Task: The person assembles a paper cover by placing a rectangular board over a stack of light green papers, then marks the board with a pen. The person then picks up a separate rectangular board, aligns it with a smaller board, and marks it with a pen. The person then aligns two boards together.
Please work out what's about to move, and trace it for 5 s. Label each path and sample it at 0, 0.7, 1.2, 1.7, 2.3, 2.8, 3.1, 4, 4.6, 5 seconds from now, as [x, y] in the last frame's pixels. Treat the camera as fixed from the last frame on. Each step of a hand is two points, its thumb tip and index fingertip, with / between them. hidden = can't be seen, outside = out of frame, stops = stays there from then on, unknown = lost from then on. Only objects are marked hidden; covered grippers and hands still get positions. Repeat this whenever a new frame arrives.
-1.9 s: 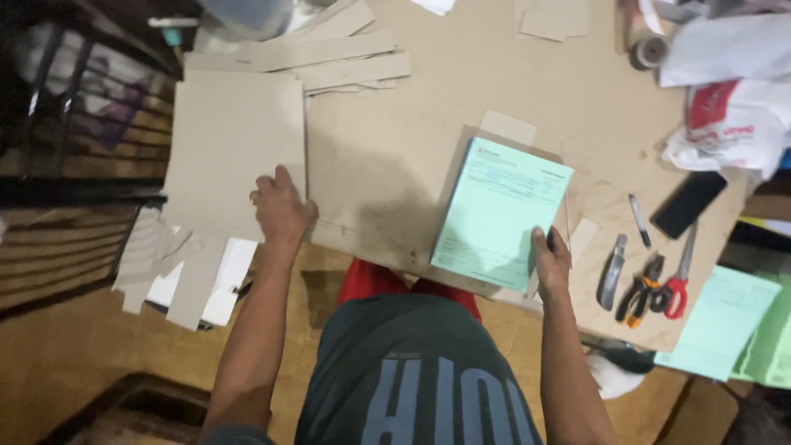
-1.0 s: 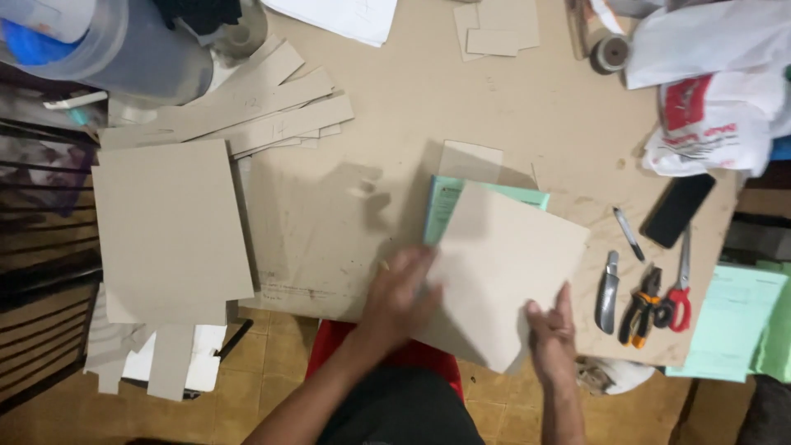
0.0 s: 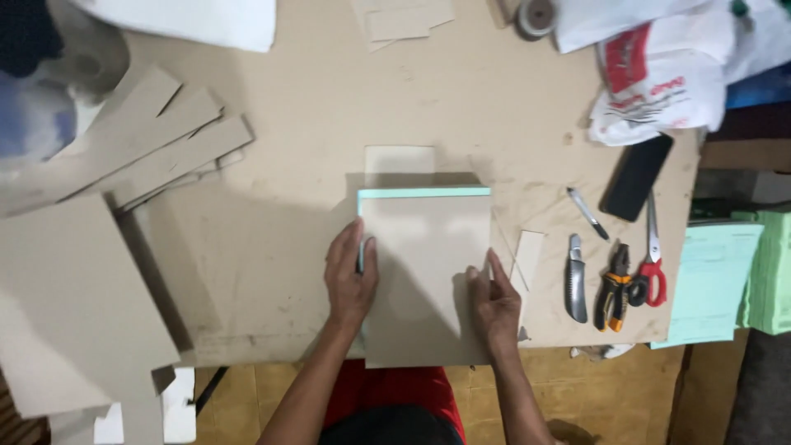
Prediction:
left hand: [371, 244]/[361, 223] [376, 243]/[362, 222] [371, 245]/[362, 227] [371, 242]/[359, 223] [363, 258]/[363, 207] [364, 299]/[366, 210] [363, 307]/[365, 208] [369, 303]/[369, 204] [370, 295]/[368, 205] [372, 296]/[367, 206]
right hand: [471, 273]/[491, 250] [473, 275]/[491, 259] [472, 275]/[497, 259] [469, 271]/[494, 258] [478, 273]/[496, 257] [482, 272]/[500, 256] [484, 268]/[499, 249] [487, 236]/[488, 233] [503, 195]/[493, 192] [503, 195]/[491, 194]

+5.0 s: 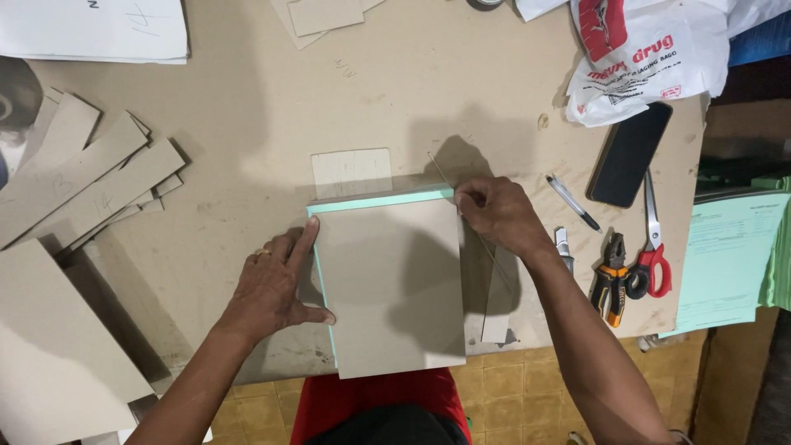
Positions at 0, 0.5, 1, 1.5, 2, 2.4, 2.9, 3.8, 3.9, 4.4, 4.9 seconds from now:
grey and black pen: [572, 201] [572, 201] [572, 201] [572, 201] [557, 175] [514, 262] [486, 279] [474, 281] stops
left hand: [329, 319]/[316, 222] [329, 318]/[316, 222] [330, 318]/[317, 222] [328, 319]/[316, 221] [326, 320]/[305, 220] [329, 320]/[312, 234] [310, 325]/[306, 235] [329, 326]/[310, 232] [329, 327]/[310, 232] [320, 329]/[308, 234] [317, 334]/[304, 239]
right hand: [463, 197]/[453, 195] [465, 197]/[457, 197] [459, 198]/[455, 200] [479, 232]/[465, 236] [561, 197]/[566, 186] [499, 262]/[498, 244] [444, 284]/[462, 271] [447, 280]/[448, 282] [447, 280]/[453, 274] [448, 280]/[457, 271] [450, 278]/[462, 270]

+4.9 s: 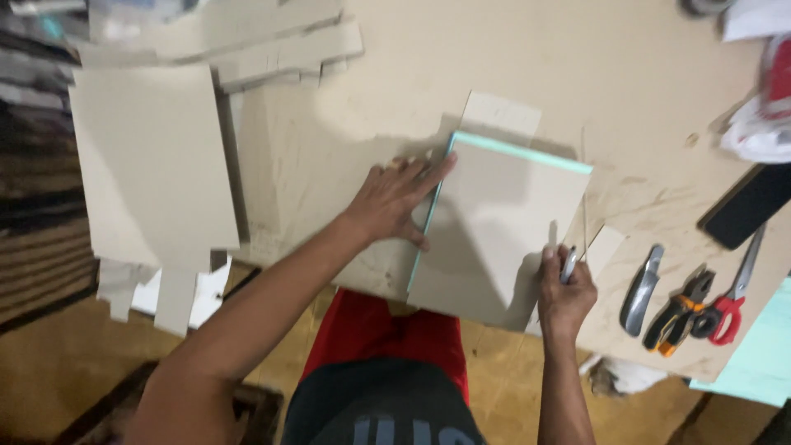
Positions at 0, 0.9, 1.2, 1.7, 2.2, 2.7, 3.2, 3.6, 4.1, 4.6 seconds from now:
grey and black pen: [569, 265] [570, 265] [569, 264] [571, 265] [572, 264] [568, 261] [567, 261] [614, 266] [620, 227] [616, 220]
left hand: [425, 250]/[457, 158] [421, 251]/[456, 158] [427, 251]/[452, 156] [424, 249]/[455, 159] [422, 250]/[456, 161] [417, 243]/[484, 171] [535, 248]/[556, 185] [536, 245]/[565, 178] [535, 250]/[567, 174] [532, 251]/[565, 175]
right hand: [549, 252]/[559, 249] [553, 252]/[560, 250] [551, 252]/[548, 257] [551, 251]/[559, 249] [550, 251]/[555, 251] [551, 254]/[552, 269] [544, 250]/[543, 262] [584, 252]/[575, 256] [600, 214]/[607, 198] [601, 205]/[603, 192]

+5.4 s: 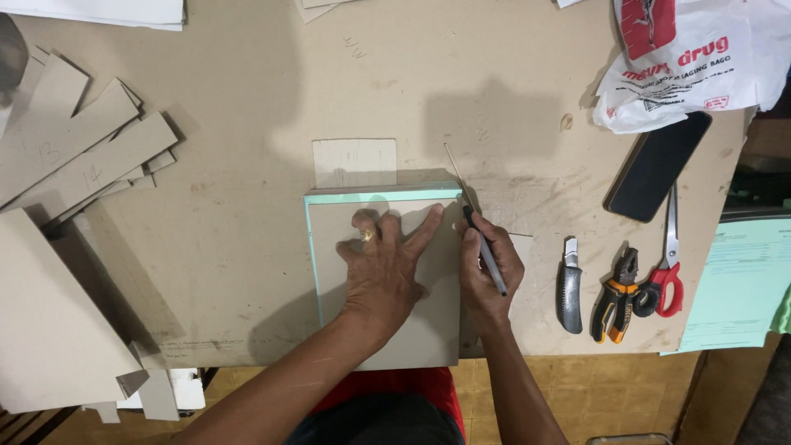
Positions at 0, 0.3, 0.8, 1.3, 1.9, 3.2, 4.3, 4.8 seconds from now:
rectangular grey cardboard sheet: [387, 284] [386, 284] [387, 284] [388, 285] [387, 283] [405, 270] [416, 255] [428, 268]
pad of light green forms: [382, 197] [382, 197] [382, 197] [382, 197] [382, 197] [382, 197] [334, 254] [352, 256]
grey and black pen: [484, 250] [484, 254] [485, 252] [494, 270] [489, 319] [488, 294] [510, 285] [505, 291]
left hand: [422, 297]/[432, 212] [423, 298]/[431, 212] [422, 298]/[432, 211] [421, 298]/[431, 214] [425, 299]/[432, 206] [324, 347]/[332, 310] [328, 308]/[298, 279] [357, 300]/[339, 285]
right hand: [476, 231]/[478, 216] [476, 235]/[477, 219] [476, 233]/[478, 217] [483, 246]/[483, 232] [461, 303]/[469, 285] [443, 292]/[471, 285] [469, 293]/[487, 270] [483, 291]/[484, 297]

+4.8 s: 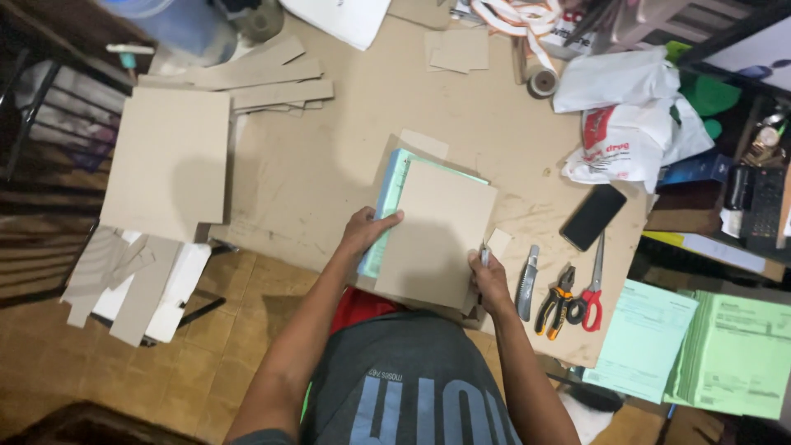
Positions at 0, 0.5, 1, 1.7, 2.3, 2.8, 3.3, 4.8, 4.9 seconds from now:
rectangular grey cardboard sheet: [436, 235] [447, 246] [426, 242] [415, 226] [405, 210] stops
pad of light green forms: [393, 204] [397, 212] [267, 196] [432, 256] [682, 388] [665, 341] [649, 337] stops
grey and black pen: [484, 257] [499, 273] [470, 276] [598, 360] outside [690, 420] [636, 390] hidden [645, 412]
left hand: [397, 215]/[378, 218] [403, 219]/[395, 201] [245, 198]/[235, 174] [410, 246]/[408, 224] [651, 384]/[640, 341] [666, 333]/[659, 304] [660, 301]/[641, 274] [773, 348]/[747, 324] [753, 331]/[775, 303]
right hand: [471, 253]/[469, 260] [482, 267]/[485, 260] [456, 268]/[469, 265] [468, 296]/[470, 293] [725, 437]/outside [691, 402]/[688, 406] [647, 377]/[632, 386] [669, 399]/[659, 403] [644, 409]/[639, 393]

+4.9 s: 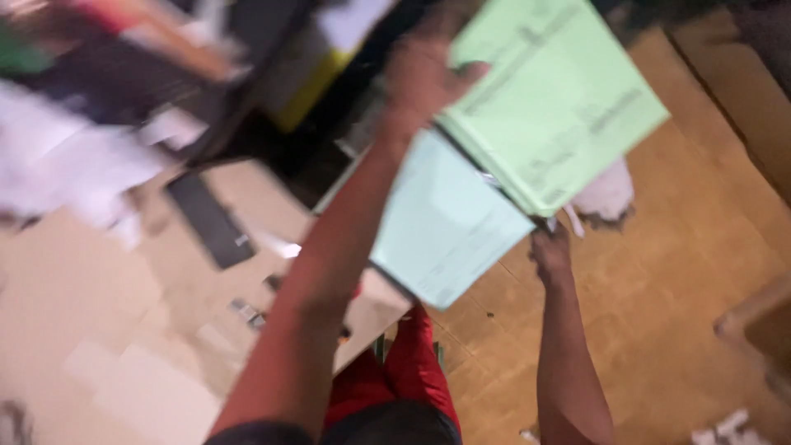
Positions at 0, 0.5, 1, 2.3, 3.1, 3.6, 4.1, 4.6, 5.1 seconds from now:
rectangular grey cardboard sheet: [154, 396] [154, 396] [144, 409] [105, 426] [111, 428] [102, 437] stops
grey and black pen: [551, 225] [416, 313] [282, 401] [191, 295] stops
left hand: [484, 68]/[457, 9] [221, 384]/[202, 378] [129, 440]/[73, 418] [48, 444]/[38, 436] outside outside outside outside outside
right hand: [538, 234]/[528, 215] [445, 381]/[452, 384] [263, 416]/[280, 401] [141, 417]/[152, 411] [114, 435]/[179, 404] unknown

